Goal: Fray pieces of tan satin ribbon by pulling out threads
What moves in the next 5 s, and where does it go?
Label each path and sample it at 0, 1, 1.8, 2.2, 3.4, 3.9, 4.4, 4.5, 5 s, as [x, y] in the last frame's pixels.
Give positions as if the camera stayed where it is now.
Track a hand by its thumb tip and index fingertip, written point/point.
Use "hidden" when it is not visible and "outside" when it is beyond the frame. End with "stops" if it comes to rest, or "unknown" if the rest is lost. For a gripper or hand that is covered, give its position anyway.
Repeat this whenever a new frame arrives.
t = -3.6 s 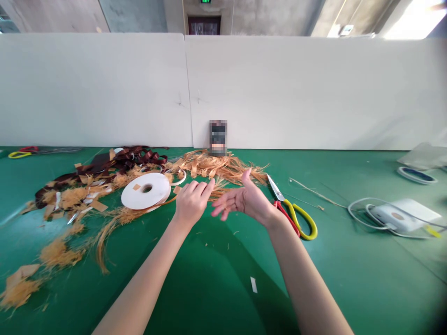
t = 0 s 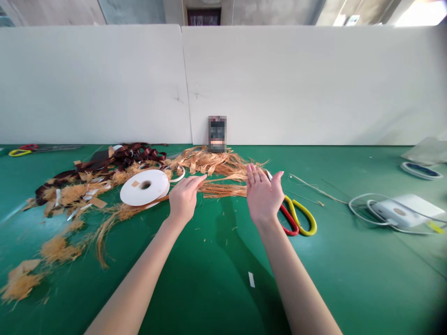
tan satin ribbon piece with frayed end: [200, 187] [185, 203] [186, 205] [186, 201] [193, 212] [190, 202] [197, 190] [197, 189] [193, 202]
left hand: [198, 183]/[208, 177] [181, 171]/[183, 180] [179, 172]/[174, 182] [188, 172]/[181, 186] [204, 183]/[197, 189] [198, 184]/[192, 185] [215, 194]/[210, 183] [215, 194]/[211, 181] [192, 184]/[194, 179]
right hand: [271, 169]/[247, 160] [230, 182]/[214, 218] [239, 179]/[230, 222] [249, 172]/[217, 181] [241, 174]/[211, 194] [267, 166]/[233, 162] [259, 167]/[225, 170] [258, 167]/[225, 170] [260, 167]/[230, 170]

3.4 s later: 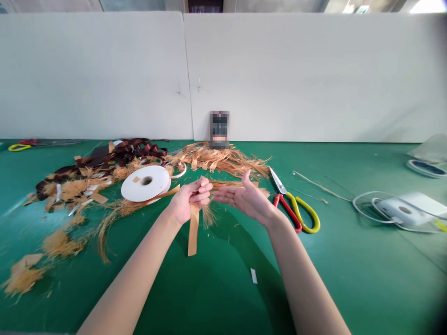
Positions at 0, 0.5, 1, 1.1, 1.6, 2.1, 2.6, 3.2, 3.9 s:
tan satin ribbon piece with frayed end: [195, 208] [192, 198] [199, 186] [199, 185] [195, 199] [212, 193] [213, 194] [217, 188] [211, 183]
left hand: [206, 180]/[199, 186] [200, 181]/[194, 181] [218, 191]/[212, 179] [218, 191]/[213, 177] [194, 180]/[196, 175] [207, 172]/[227, 184] [217, 187]/[223, 187] [225, 196]/[221, 179] [220, 196]/[214, 172]
right hand: [244, 170]/[213, 191] [272, 162]/[236, 158] [263, 164]/[228, 166] [262, 164]/[228, 166] [264, 163]/[233, 166] [253, 162]/[212, 171] [257, 164]/[205, 177] [287, 160]/[238, 157] unknown

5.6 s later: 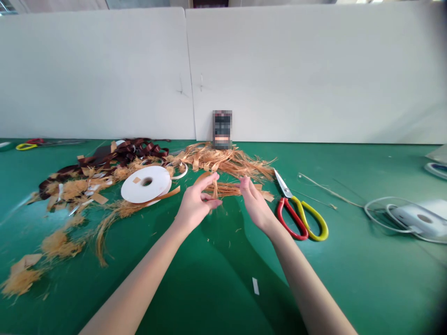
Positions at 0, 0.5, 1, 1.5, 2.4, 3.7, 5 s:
tan satin ribbon piece with frayed end: [214, 186] [212, 186] [222, 193] [215, 185] [209, 182] [212, 188] [220, 194]
left hand: [224, 202]/[220, 173] [216, 202]/[216, 176] [229, 211]/[229, 179] [223, 203]/[219, 169] [221, 198]/[212, 165] [224, 190]/[220, 179] [230, 202]/[228, 182]
right hand: [243, 175]/[234, 175] [247, 176]/[221, 224] [259, 176]/[235, 174] [260, 173]/[222, 189] [263, 173]/[224, 186] [241, 189]/[237, 181] [227, 201]/[226, 197]

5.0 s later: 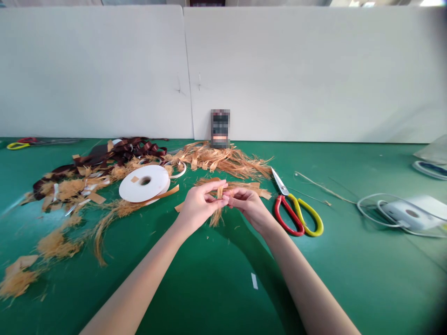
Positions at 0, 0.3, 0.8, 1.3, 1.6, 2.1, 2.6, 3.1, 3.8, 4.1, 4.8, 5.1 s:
tan satin ribbon piece with frayed end: [219, 192] [219, 192] [217, 186] [221, 189] [216, 186] [217, 186] [215, 186] [215, 184] [216, 185] [207, 182] [221, 189] [221, 187]
left hand: [230, 200]/[227, 181] [228, 201]/[227, 180] [226, 197]/[222, 174] [227, 201]/[225, 178] [224, 196]/[222, 173] [224, 198]/[224, 177] [220, 197]/[222, 177] [221, 196]/[221, 175] [220, 198]/[222, 177] [223, 203]/[226, 182] [227, 201]/[226, 178] [226, 199]/[225, 175]
right hand: [226, 199]/[225, 195] [226, 198]/[225, 194] [228, 192]/[229, 203] [249, 178]/[234, 175] [235, 184]/[228, 182] [249, 177]/[234, 171] [239, 203]/[231, 203] [237, 207]/[230, 208] [236, 209]/[229, 211] [238, 198]/[235, 171] [238, 199]/[237, 168] [237, 206]/[231, 206]

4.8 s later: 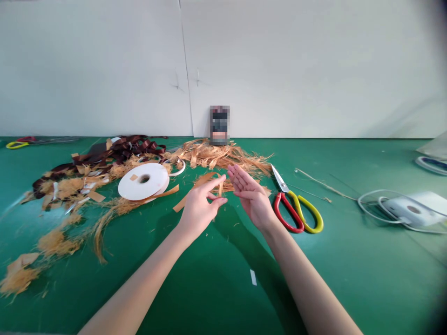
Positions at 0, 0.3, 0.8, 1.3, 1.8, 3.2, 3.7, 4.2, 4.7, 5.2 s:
tan satin ribbon piece with frayed end: [220, 186] [220, 185] [220, 185] [221, 184] [226, 190] [217, 177] [220, 176] stops
left hand: [226, 198]/[226, 176] [225, 196]/[224, 172] [227, 199]/[226, 172] [228, 201]/[225, 168] [231, 206]/[229, 171] [227, 198]/[218, 157] [229, 200]/[224, 159] stops
right hand: [237, 196]/[236, 165] [236, 203]/[230, 204] [234, 203]/[225, 196] [235, 202]/[225, 181] [234, 200]/[231, 178] [233, 210]/[217, 196] [238, 201]/[231, 168] [240, 199]/[233, 166] [240, 203]/[229, 171] [241, 201]/[231, 171]

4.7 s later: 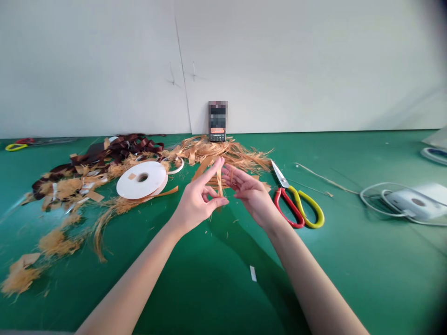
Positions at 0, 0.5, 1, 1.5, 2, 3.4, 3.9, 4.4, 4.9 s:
tan satin ribbon piece with frayed end: [219, 175] [219, 175] [220, 174] [218, 173] [215, 172] [206, 180] [222, 195] [220, 189] [215, 180]
left hand: [229, 201]/[222, 156] [228, 199]/[221, 158] [228, 199]/[222, 159] [226, 199]/[219, 157] [226, 199]/[215, 155] [203, 177]/[214, 171] [230, 196]/[236, 183] [220, 192]/[216, 187] [211, 182]/[207, 180]
right hand: [238, 199]/[226, 167] [240, 198]/[229, 167] [240, 197]/[230, 168] [242, 196]/[231, 167] [241, 200]/[235, 181] [244, 202]/[232, 198] [235, 204]/[228, 205] [238, 202]/[224, 197] [229, 186]/[228, 186]

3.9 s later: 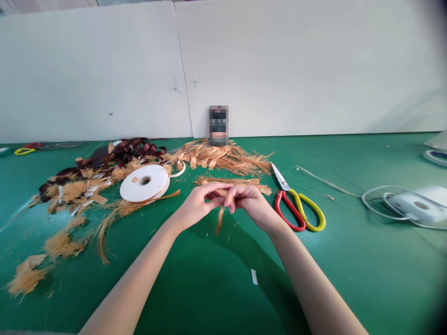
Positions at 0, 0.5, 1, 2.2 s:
tan satin ribbon piece with frayed end: [222, 198] [221, 192] [215, 183] [214, 178]
left hand: [230, 199]/[236, 186] [221, 195]/[216, 190] [212, 185]/[207, 183] [221, 191]/[220, 176]
right hand: [235, 207]/[228, 208] [238, 205]/[225, 200] [229, 189]/[228, 189] [241, 173]/[231, 187]

